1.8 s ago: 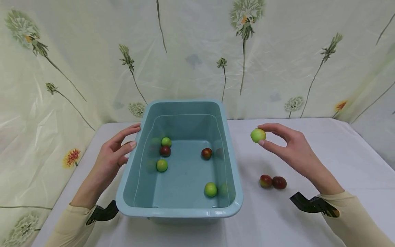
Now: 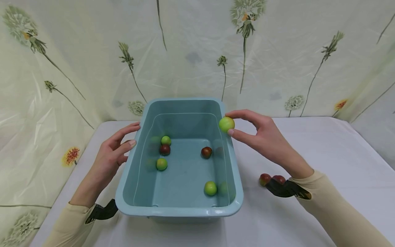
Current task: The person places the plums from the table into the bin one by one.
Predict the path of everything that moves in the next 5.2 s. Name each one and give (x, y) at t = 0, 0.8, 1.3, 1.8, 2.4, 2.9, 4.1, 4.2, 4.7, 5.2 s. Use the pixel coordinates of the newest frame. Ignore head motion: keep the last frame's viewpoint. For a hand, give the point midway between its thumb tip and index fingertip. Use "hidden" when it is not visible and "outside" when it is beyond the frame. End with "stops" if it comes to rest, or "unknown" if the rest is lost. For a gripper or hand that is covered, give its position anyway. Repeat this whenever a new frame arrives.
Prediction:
green plum: (226, 124) (202, 127) (197, 204) stops
right hand: (235, 124) (211, 129) (206, 131) (209, 130) (222, 129) (237, 128) (263, 135) (265, 136) (272, 143) (278, 150)

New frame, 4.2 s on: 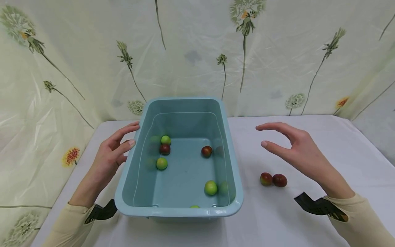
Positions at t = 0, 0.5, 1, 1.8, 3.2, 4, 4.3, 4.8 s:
dark red plum: (280, 180) (280, 180) (280, 180) (280, 180) (280, 180) (280, 180) (279, 176) (277, 170)
right hand: (265, 135) (273, 142) (279, 149) (282, 156) (284, 174) (284, 177) (283, 174) (281, 168)

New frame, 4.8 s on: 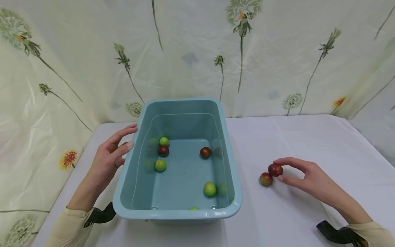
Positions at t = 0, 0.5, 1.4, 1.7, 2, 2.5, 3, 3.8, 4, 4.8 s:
dark red plum: (275, 170) (274, 165) (266, 155) (266, 151) (264, 145) (259, 134) (254, 126) (234, 122) (225, 124) (201, 129)
right hand: (280, 168) (279, 163) (272, 154) (271, 149) (270, 144) (265, 133) (260, 127) (241, 121) (234, 124) (211, 130)

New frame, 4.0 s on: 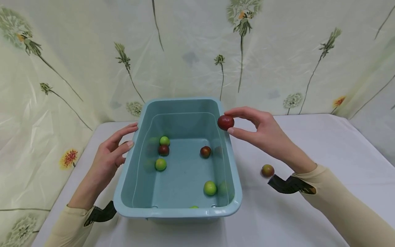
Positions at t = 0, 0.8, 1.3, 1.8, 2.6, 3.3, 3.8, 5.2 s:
dark red plum: (225, 123) (202, 128) (158, 191) stops
right hand: (234, 123) (211, 129) (210, 130) (215, 130) (235, 126) (254, 131) (261, 137) (275, 164)

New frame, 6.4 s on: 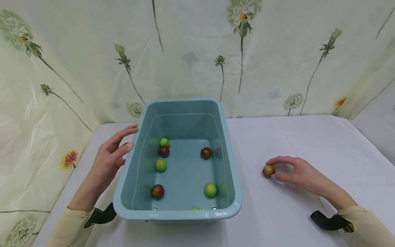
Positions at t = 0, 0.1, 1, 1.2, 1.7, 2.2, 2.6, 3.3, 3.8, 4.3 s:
red and yellow-green plum: (268, 171) (269, 170) (265, 155) (265, 153) (263, 143) (258, 133) (253, 128) (240, 119) (224, 117) (210, 120)
right hand: (273, 168) (274, 168) (271, 154) (271, 152) (269, 143) (265, 134) (260, 128) (249, 119) (234, 117) (219, 120)

